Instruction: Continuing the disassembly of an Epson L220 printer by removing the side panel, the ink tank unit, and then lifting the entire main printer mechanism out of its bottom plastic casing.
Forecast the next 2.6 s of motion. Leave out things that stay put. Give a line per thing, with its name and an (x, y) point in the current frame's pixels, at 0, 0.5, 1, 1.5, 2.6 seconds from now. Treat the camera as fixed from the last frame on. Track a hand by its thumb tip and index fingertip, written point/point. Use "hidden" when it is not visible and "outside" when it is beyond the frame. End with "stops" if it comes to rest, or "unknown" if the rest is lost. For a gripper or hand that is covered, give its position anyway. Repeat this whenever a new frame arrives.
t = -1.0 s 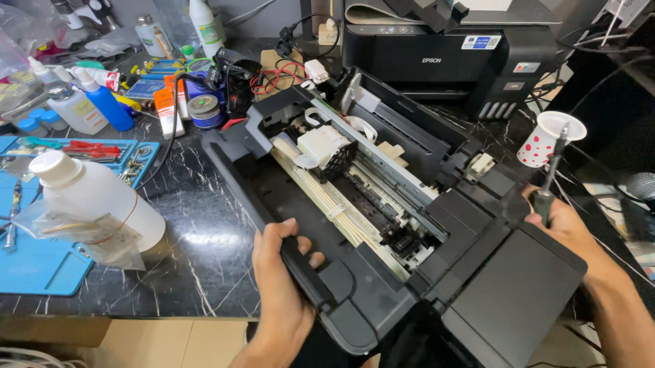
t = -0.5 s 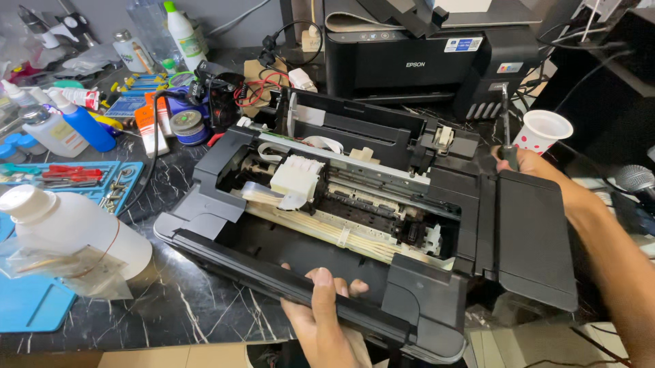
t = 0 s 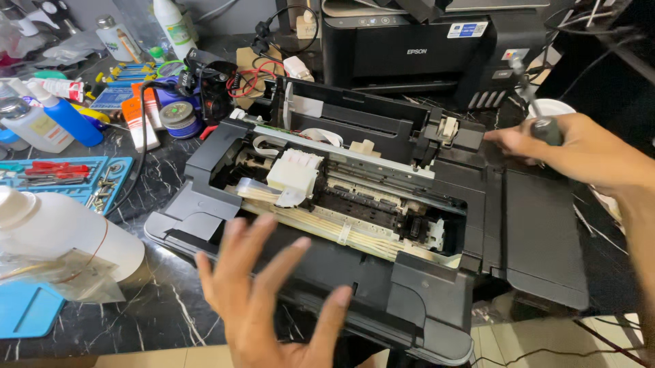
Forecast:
opened black Epson L220 printer: (353, 213) (350, 206) (348, 197) (346, 196) (344, 202)
dark-handled screwdriver: (535, 107) (473, 101) (442, 84) (468, 137) (476, 123)
left hand: (352, 301)/(308, 259) (418, 340)/(347, 320) (463, 305)/(397, 276) (444, 316)/(391, 276) (394, 274)/(381, 298)
right hand: (506, 141)/(494, 153) (461, 148)/(503, 146) (439, 122)/(475, 121) (463, 152)/(501, 155) (462, 139)/(488, 162)

